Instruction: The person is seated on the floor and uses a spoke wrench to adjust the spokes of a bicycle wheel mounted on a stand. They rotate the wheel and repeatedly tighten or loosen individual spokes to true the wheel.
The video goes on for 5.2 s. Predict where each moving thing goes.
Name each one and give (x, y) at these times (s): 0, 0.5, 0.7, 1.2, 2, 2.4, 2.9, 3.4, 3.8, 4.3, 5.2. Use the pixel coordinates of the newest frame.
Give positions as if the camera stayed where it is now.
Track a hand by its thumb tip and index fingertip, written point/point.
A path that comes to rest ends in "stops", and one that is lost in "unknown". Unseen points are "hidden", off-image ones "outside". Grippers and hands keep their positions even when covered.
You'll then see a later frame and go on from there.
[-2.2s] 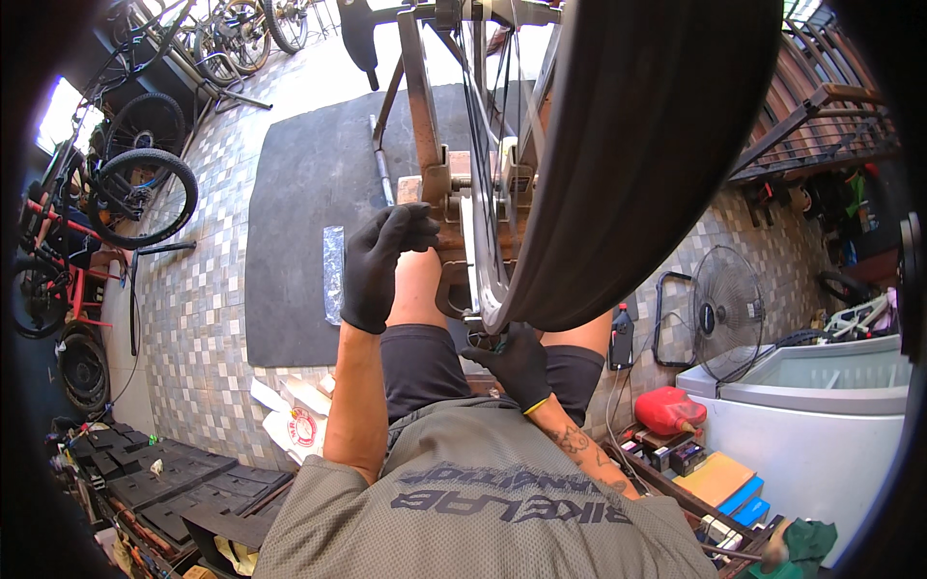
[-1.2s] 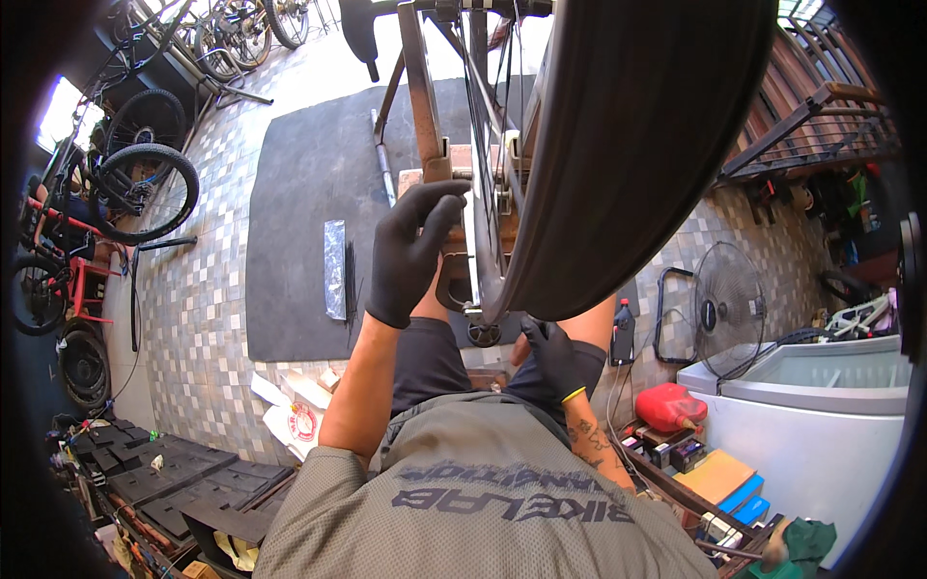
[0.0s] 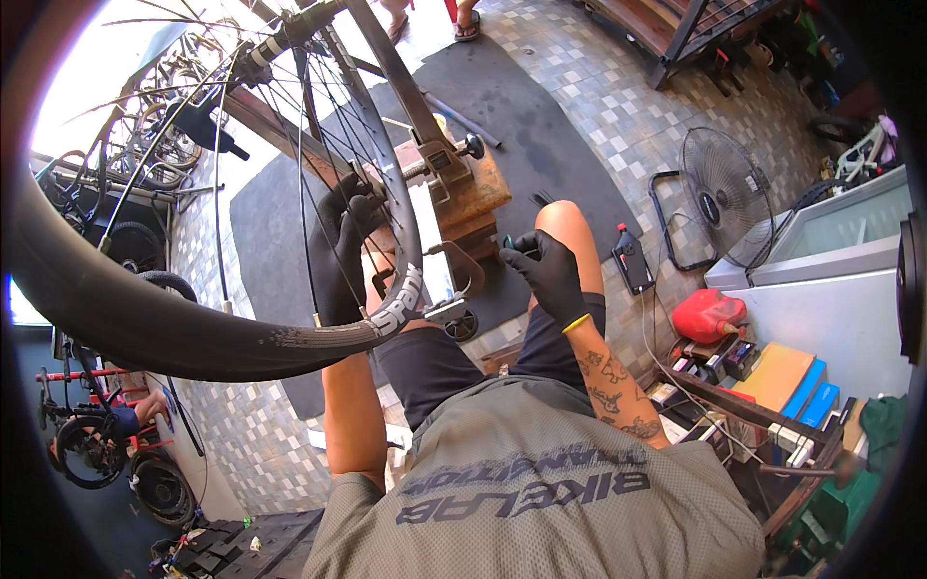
black spoked bicycle wheel: (225, 195) (218, 199) (310, 166) (441, 105) (231, 200) (222, 193) (322, 172) (497, 80) (296, 183) (234, 217) (432, 137)
small green spoke wrench: (511, 245) (516, 264) (515, 265) (522, 277) (514, 252) (464, 206) (456, 205) (434, 205) (416, 205) (392, 206) hidden
left hand: (353, 201)/(355, 181) (374, 189)/(375, 170) (366, 198)/(376, 174) (327, 209)/(368, 177) (355, 188)/(355, 170) (326, 190)/(351, 171) (389, 203)/(379, 180) (374, 182)/(395, 169) (394, 180)/(393, 161) (390, 212)/(392, 208) (394, 179)/(375, 155)
right hand: (507, 252)/(515, 252) (513, 261)/(520, 269) (510, 261)/(520, 270) (518, 265)/(523, 272) (512, 246)/(515, 258) (468, 207)/(469, 212) (462, 211)/(463, 209) (463, 217)/(459, 209) (414, 225)/(417, 212) (397, 233)/(401, 216) (413, 183)/(409, 166)

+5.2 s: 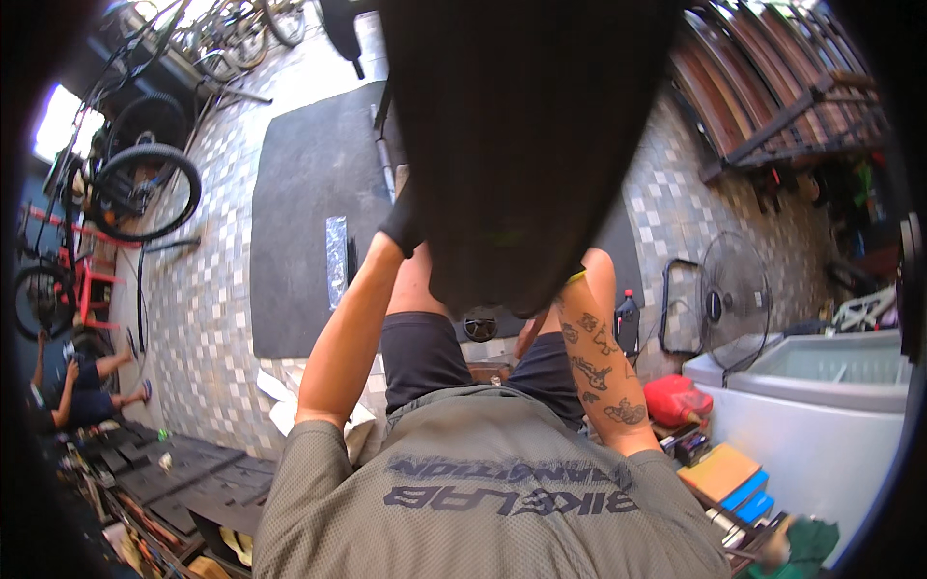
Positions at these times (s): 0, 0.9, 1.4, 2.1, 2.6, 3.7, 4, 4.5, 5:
black spoked bicycle wheel: (521, 145) (636, 137) (636, 140) (635, 132) (608, 132) (335, 109) (326, 113) (312, 115) (306, 120)
small green spoke wrench: hidden hidden (488, 191) (507, 168) hidden (498, 195) (488, 191) (473, 190) (466, 185)
left hand: (487, 168)/(470, 137) (488, 180)/(485, 164) (482, 202)/(478, 192) (490, 183)/(483, 169) (500, 198)/(493, 194) (455, 181)/(465, 161) (474, 185)/(471, 165) (447, 174)/(461, 171) (473, 190)/(454, 192)
right hand: (501, 179)/(501, 162) (487, 212)/(489, 203) (489, 210)/(492, 189) (513, 171)/(515, 155) (529, 193)/(528, 184) (497, 212)/(498, 201) (487, 210)/(488, 199) (473, 208)/(480, 193) (475, 204)/(483, 175)

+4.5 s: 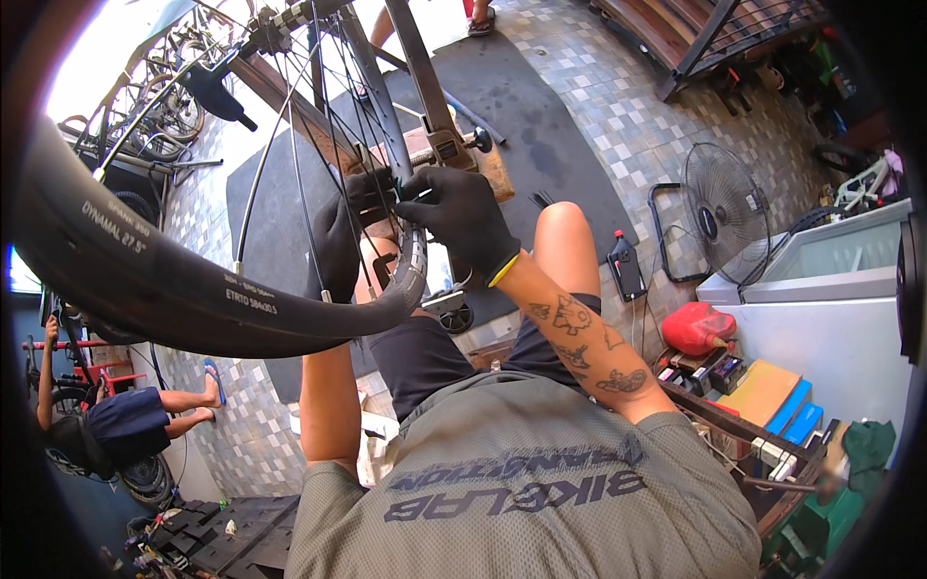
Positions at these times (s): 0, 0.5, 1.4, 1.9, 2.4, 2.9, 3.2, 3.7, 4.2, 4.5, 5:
black spoked bicycle wheel: (225, 181) (227, 184) (509, 67) (539, 67) (539, 74) (524, 76) (489, 82) (379, 113) (415, 109) (443, 99) (257, 151)
small green spoke wrench: (397, 191) (394, 187) (421, 194) (414, 183) (413, 184) (411, 165) (442, 160) (453, 174) (451, 178) (450, 181) (444, 184)
left hand: (364, 185)/(384, 176) (404, 189)/(387, 197) (413, 179)/(407, 154) (409, 175)/(391, 166) (420, 190)/(406, 197) (413, 179)/(399, 166) (401, 190)/(399, 181) (305, 184)/(306, 146) (345, 226)/(330, 180) (372, 250)/(360, 211) (366, 232)/(361, 202)
right hand: (402, 208)/(406, 191) (407, 202)/(406, 172) (425, 212)/(426, 203) (422, 215)/(422, 203) (419, 207)/(418, 179) (429, 172)/(425, 149) (450, 171)/(446, 153) (462, 188)/(457, 168) (464, 192)/(458, 175) (468, 195)/(460, 178) (452, 195)/(449, 176)

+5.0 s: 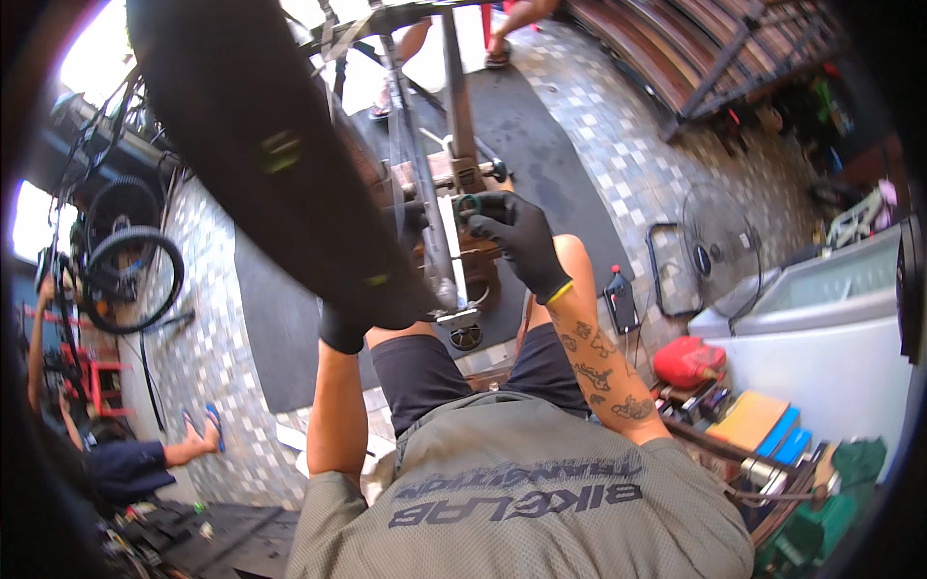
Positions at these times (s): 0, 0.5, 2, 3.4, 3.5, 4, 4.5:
black spoked bicycle wheel: (297, 152) (274, 148) (255, 169) (255, 178) (342, 169) (529, 115) (540, 117)
small green spoke wrench: (466, 207) (460, 211) (422, 207) (431, 189) stops
left hand: (393, 244)/(391, 215) (371, 213)/(378, 192) (416, 219)/(418, 211) (419, 199)/(416, 183) (409, 193)/(411, 180) (424, 198)/(429, 189) (444, 192)/(423, 197)
right hand: (474, 218)/(471, 200) (468, 222)/(465, 208) (424, 231)/(431, 210) (428, 203)/(432, 193) (431, 207)/(434, 194) (436, 215)/(440, 200) (437, 210)/(431, 189)

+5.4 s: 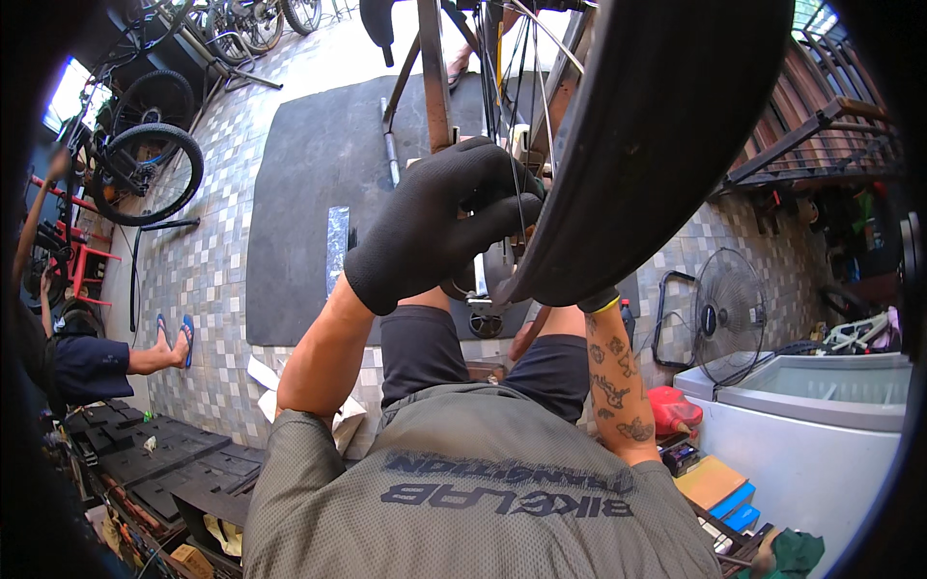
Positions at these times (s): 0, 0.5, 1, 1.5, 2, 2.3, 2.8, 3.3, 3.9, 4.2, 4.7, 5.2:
black spoked bicycle wheel: (630, 142) (629, 134) (533, 133) (610, 138) (627, 141) (633, 146) (624, 147) (620, 146) (618, 146) (620, 149) (628, 146) (633, 141)
small green spoke wrench: hidden hidden hidden (501, 197) (506, 193) (502, 188) (525, 177) (516, 182) (504, 190) (501, 183) (532, 158) (521, 175)
left hand: (527, 213)/(514, 205) (519, 216)/(503, 210) (509, 214)/(495, 202) (488, 179)/(488, 168) (507, 190)/(494, 194) (517, 198)/(487, 194) (505, 185)/(502, 175) (509, 183)/(507, 175) (498, 193)/(498, 190) (515, 193)/(486, 191) (517, 193)/(498, 180) (540, 185)/(531, 180)
right hand: (539, 209)/(532, 201) (516, 217)/(514, 211) (516, 216)/(515, 211) (502, 216)/(510, 200) (505, 217)/(513, 189) (506, 212)/(502, 183) (514, 185)/(515, 176) (508, 208)/(513, 196) (501, 213)/(510, 194) (499, 208)/(504, 179) (539, 169)/(541, 151) (542, 188)/(541, 181)

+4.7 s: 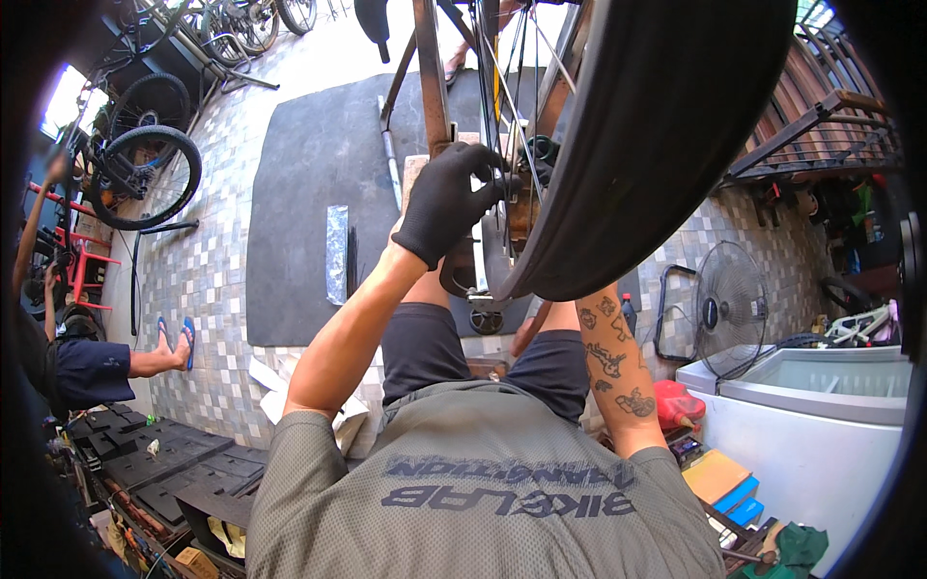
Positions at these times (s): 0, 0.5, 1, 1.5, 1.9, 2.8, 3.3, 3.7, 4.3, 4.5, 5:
black spoked bicycle wheel: (626, 138) (631, 130) (363, 82) (376, 78) (355, 83) (616, 144) (625, 150) stops
small green spoke wrench: (530, 152) (519, 169) (508, 186) (499, 191) (494, 190) (502, 179) (515, 157) (516, 173) (501, 179) stops
left hand: (515, 187)/(496, 174) (538, 176)/(528, 171) (491, 197)/(483, 204) (465, 172)/(469, 175) (448, 162)/(460, 172) (506, 188)/(490, 196) (508, 164)/(491, 142) (510, 179)/(504, 169) (486, 173)/(495, 167) (493, 189)/(495, 184) (509, 183)/(480, 184)
right hand: (537, 162)/(539, 145) (540, 182)/(540, 175) (509, 199)/(509, 191) (498, 210)/(496, 202) (489, 215)/(497, 202) (502, 213)/(508, 187) (522, 176)/(518, 165) (510, 192)/(510, 183) (498, 202)/(501, 189) (502, 198)/(509, 178) (501, 196)/(495, 167)

